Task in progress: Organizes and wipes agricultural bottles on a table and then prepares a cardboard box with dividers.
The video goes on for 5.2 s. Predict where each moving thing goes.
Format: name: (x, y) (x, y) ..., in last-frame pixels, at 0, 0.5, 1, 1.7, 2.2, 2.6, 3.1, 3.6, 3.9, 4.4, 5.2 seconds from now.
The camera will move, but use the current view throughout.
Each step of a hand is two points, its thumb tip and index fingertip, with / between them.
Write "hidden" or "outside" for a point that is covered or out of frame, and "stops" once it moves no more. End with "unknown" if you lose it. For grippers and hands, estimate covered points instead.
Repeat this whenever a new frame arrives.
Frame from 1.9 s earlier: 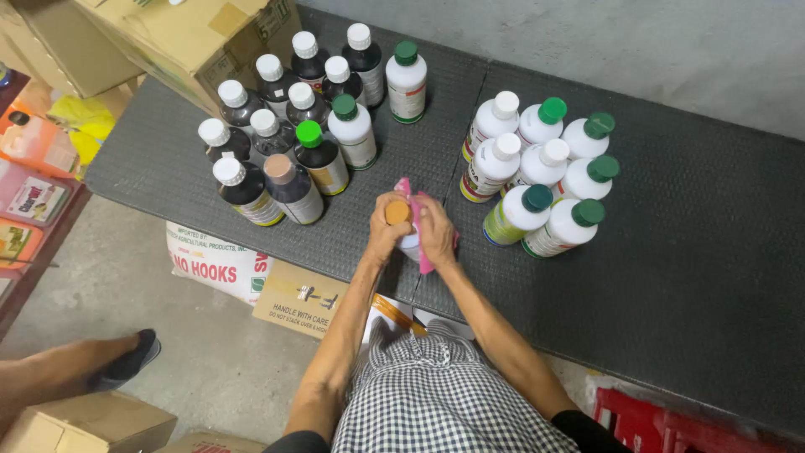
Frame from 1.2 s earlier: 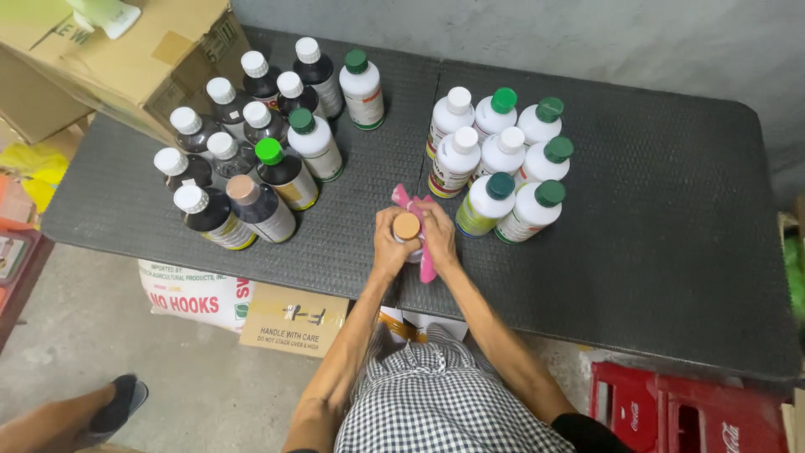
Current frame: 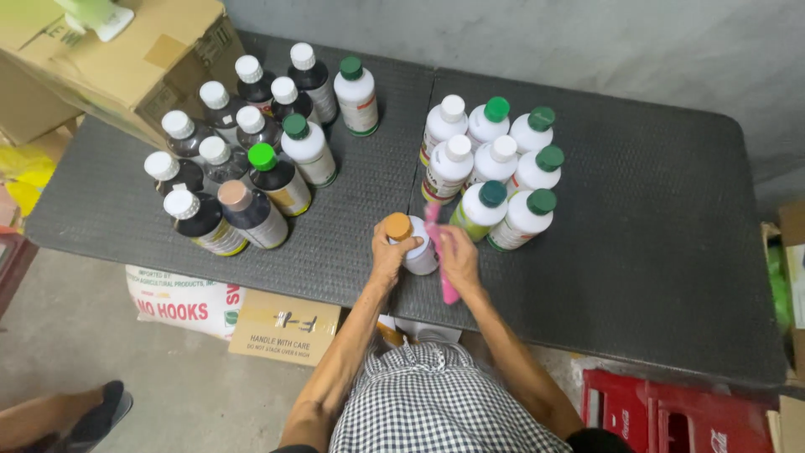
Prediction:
white bottle with orange cap: (414, 244) (450, 206) (439, 210) stops
pink cloth: (441, 255) (520, 281) (520, 281) (520, 281) (520, 281) (520, 281) (530, 288) (514, 286) (511, 293) (466, 269) (460, 325)
white bottle with dark green cap: (356, 97) (356, 97) (356, 97) (356, 90) (360, 176) (382, 241) (476, 263) (501, 245) (492, 248) (475, 261) (481, 272)
left hand: (420, 241)/(404, 220) (465, 208)/(445, 184) (377, 116)/(359, 105) (355, 93)/(345, 71) (365, 168)/(353, 151) (380, 234)/(379, 214) (490, 267)/(473, 237) (508, 252)/(489, 225) (493, 253)/(474, 223) (488, 267)/(478, 236) (500, 273)/(483, 231)
right hand: (444, 235)/(441, 228) (438, 254)/(438, 240) (370, 166)/(377, 144) (348, 92)/(359, 65) (353, 171)/(354, 147) (373, 238)/(372, 217) (507, 256)/(503, 244) (516, 283)/(514, 262) (532, 287)/(535, 270) (491, 269)/(498, 250) (474, 336)/(471, 317)

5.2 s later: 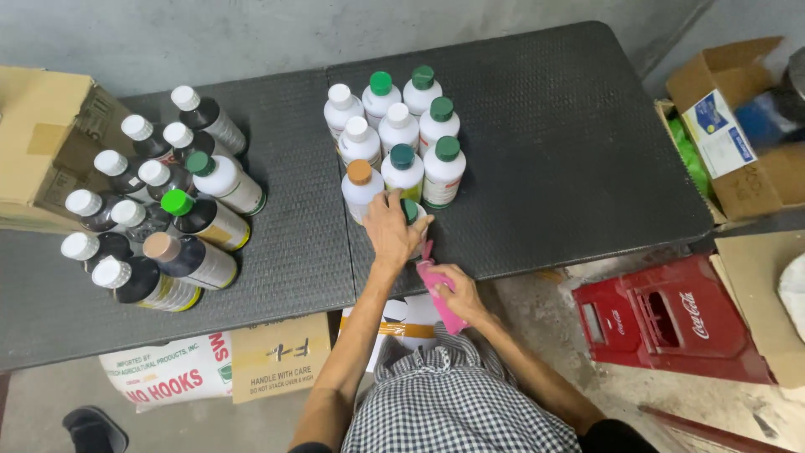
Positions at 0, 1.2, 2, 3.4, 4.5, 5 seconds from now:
pink cloth: (441, 292) (414, 246) (433, 261) (506, 225) (352, 253) (309, 230)
white bottle with dark green cap: (411, 224) (376, 258) (384, 272) (505, 148) (457, 160) (457, 160)
left hand: (429, 219)/(398, 189) (359, 256)/(346, 239) (372, 278)/(357, 262) (524, 149)/(526, 138) (307, 224)/(294, 218) (219, 174)/(185, 169)
right hand: (437, 286)/(428, 271) (404, 228)/(396, 222) (420, 239)/(418, 236) (523, 167)/(516, 172) (326, 224)/(316, 224) (274, 190)/(271, 183)

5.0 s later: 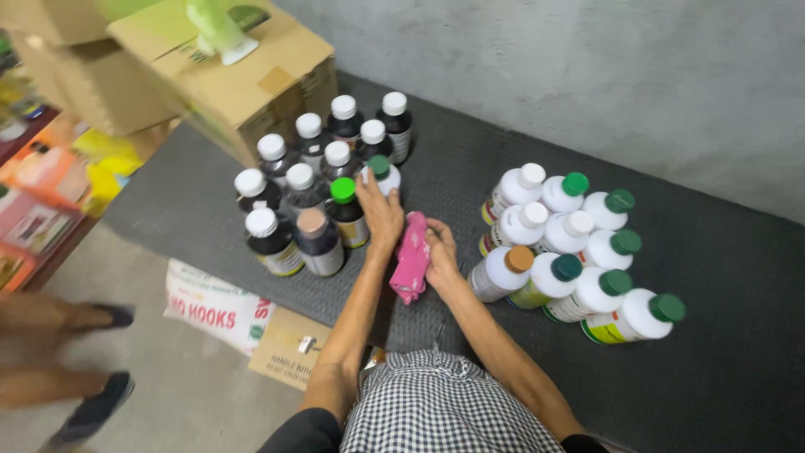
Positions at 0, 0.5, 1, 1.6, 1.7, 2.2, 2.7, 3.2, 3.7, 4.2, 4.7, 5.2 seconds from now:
pink cloth: (411, 258) (422, 273) (431, 270) (430, 275) (429, 277) (438, 286) (464, 326) (443, 275) (447, 277) (460, 329) (408, 295) (420, 293)
white bottle with dark green cap: (382, 179) (386, 191) (401, 218) (419, 255) (419, 257) (418, 256) (422, 262) (424, 260) (424, 260) (425, 268) (401, 284) (386, 293)
left hand: (393, 189)/(370, 169) (398, 178)/(379, 155) (411, 216)/(396, 190) (428, 256)/(418, 237) (425, 256)/(418, 239) (425, 254)/(416, 234) (436, 260)/(418, 235) (443, 264)/(430, 236) (445, 265)/(430, 237) (440, 254)/(426, 237) (389, 287)/(375, 255) (367, 298)/(349, 276)
right hand: (427, 228)/(427, 219) (437, 244)/(435, 237) (447, 244)/(443, 237) (436, 267)/(439, 246) (441, 255)/(438, 237) (432, 286)/(433, 269) (471, 310)/(475, 291) (451, 258)/(450, 243) (459, 272)/(453, 260) (470, 311)/(467, 299) (401, 286)/(394, 272) (425, 266)/(420, 259)

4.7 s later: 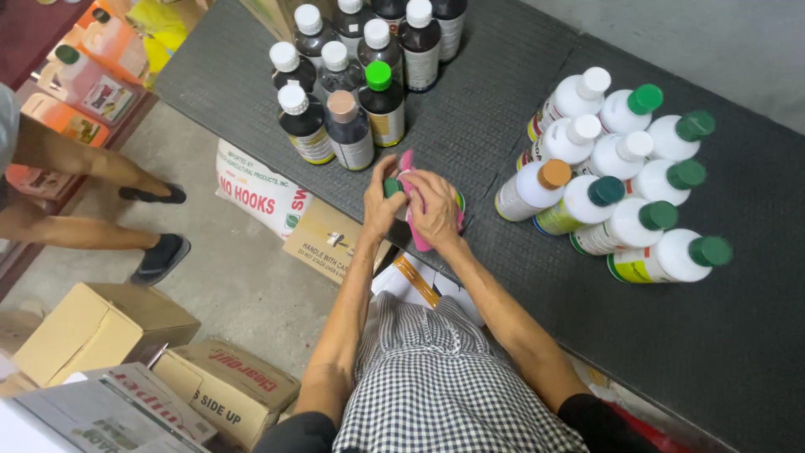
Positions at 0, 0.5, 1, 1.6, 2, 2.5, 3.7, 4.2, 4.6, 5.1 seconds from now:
pink cloth: (421, 204) (438, 208) (442, 217) (443, 216) (462, 208) (512, 268) stops
white bottle with dark green cap: (421, 199) (402, 205) (415, 215) (419, 203) (440, 203) (460, 205) (584, 282) (677, 318) (684, 307) (724, 269)
left hand: (402, 193)/(392, 158) (379, 203)/(365, 179) (413, 211)/(393, 169) (417, 204)/(401, 172) (440, 215)/(434, 166) (459, 211)/(448, 173) (546, 256)/(550, 250) (627, 307)/(612, 280) (634, 333)/(610, 269) (674, 306)/(643, 237)
right hand: (413, 191)/(407, 176) (445, 179)/(441, 171) (433, 179)/(428, 177) (453, 190)/(451, 181) (462, 172)/(452, 171) (510, 247)/(511, 231) (567, 291)/(603, 258) (641, 318)/(680, 301) (714, 314)/(703, 294) (755, 269)/(725, 241)

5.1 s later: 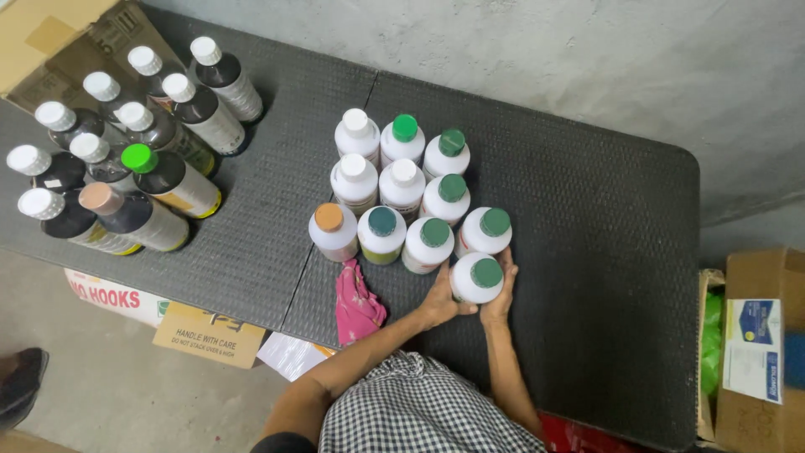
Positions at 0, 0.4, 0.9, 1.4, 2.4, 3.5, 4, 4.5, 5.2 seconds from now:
pink cloth: (357, 303) (357, 303) (357, 303) (337, 305) (345, 291) (245, 241) (231, 260) (185, 252) (169, 265)
white bottle with dark green cap: (475, 278) (476, 258) (471, 255) (441, 260) stops
dark bottle with tan cap: (135, 218) (135, 218) (135, 218) (135, 218) (150, 212) (236, 244) (236, 239) (220, 235) (174, 262)
left hand: (476, 313)/(445, 252) (476, 292)/(472, 254) (430, 284)/(431, 271) (349, 293)/(345, 272) (148, 213)/(112, 188) (227, 240)/(207, 215) (231, 238)/(208, 212) (243, 246)/(214, 213) (160, 248)/(142, 243)
right hand: (517, 266)/(504, 243) (515, 245)/(503, 222) (484, 275)/(488, 263) (345, 321)/(341, 306) (322, 298)/(328, 276) (232, 212)/(225, 204) (229, 250)/(226, 237) (175, 273)/(163, 260) (179, 250)/(178, 233)

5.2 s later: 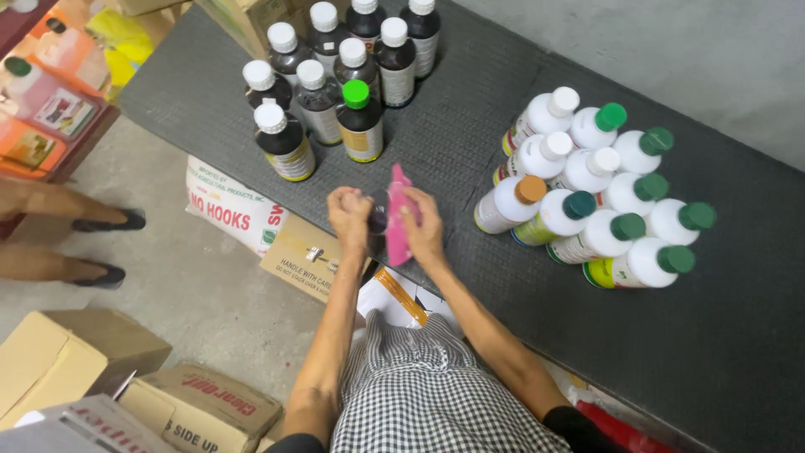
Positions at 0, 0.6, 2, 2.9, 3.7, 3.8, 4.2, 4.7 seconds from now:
pink cloth: (399, 218) (426, 228) (496, 259) (496, 259) (496, 259) (496, 259) (495, 264) (476, 270)
dark bottle with tan cap: (371, 214) (394, 222) (427, 209) (481, 119) (486, 108) stops
dark bottle with bright green cap: (360, 122) (360, 122) (360, 122) (360, 122) (360, 122) (344, 114) (353, 126) (382, 165)
left hand: (368, 199)/(352, 191) (384, 225)/(377, 209) (407, 219)/(411, 223) (462, 124)/(486, 127) (389, 119)/(375, 84) (371, 116)/(344, 80) (361, 119)/(335, 85) (399, 166)/(380, 138)
right hand: (404, 205)/(405, 189) (420, 197)/(416, 195) (427, 203)/(437, 171) (451, 127)/(480, 95) (409, 179)/(418, 148) (404, 185)/(409, 153) (469, 267)/(476, 247) (471, 264)/(484, 250)

